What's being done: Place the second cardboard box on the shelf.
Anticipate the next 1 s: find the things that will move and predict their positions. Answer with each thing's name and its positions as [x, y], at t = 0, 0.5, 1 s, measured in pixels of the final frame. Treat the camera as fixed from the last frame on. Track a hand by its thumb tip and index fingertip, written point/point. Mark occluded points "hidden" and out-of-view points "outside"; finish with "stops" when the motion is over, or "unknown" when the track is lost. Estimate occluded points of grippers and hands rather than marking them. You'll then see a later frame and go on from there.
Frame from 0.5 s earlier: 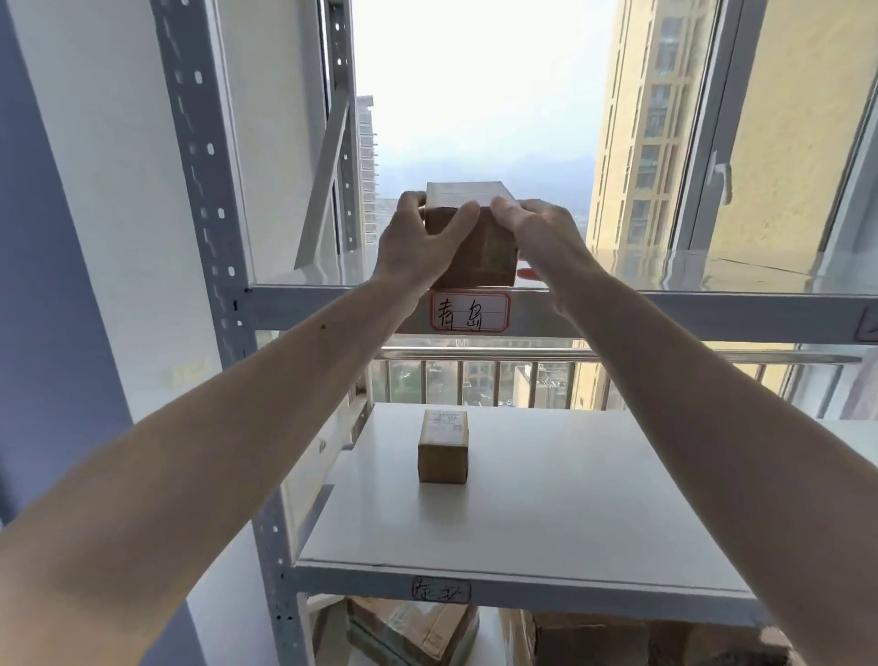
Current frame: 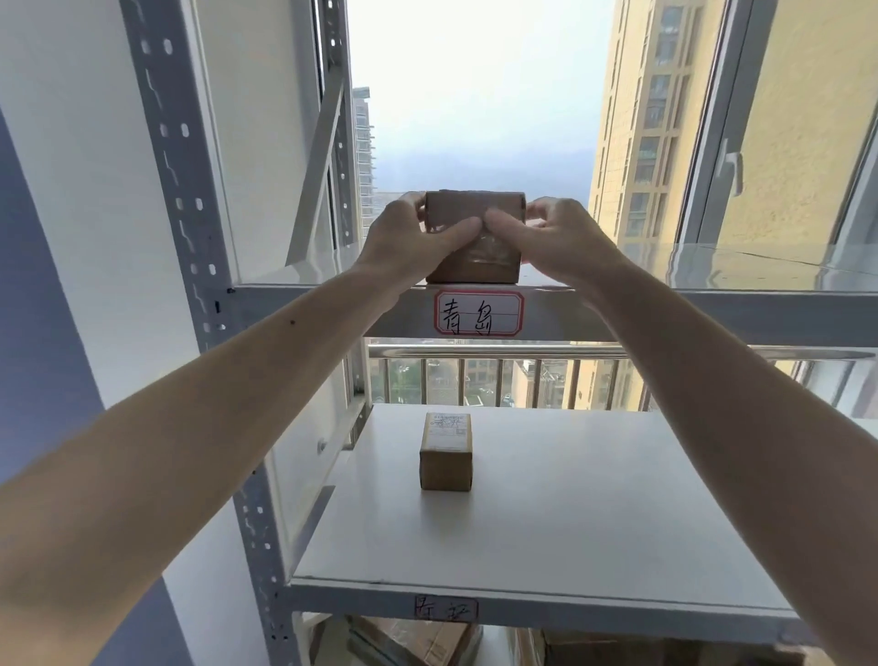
left hand: [478, 222]/[449, 211] [478, 266]/[447, 233] [468, 255]/[446, 231]
right hand: [478, 209]/[499, 225] [481, 261]/[507, 240] [475, 251]/[498, 234]

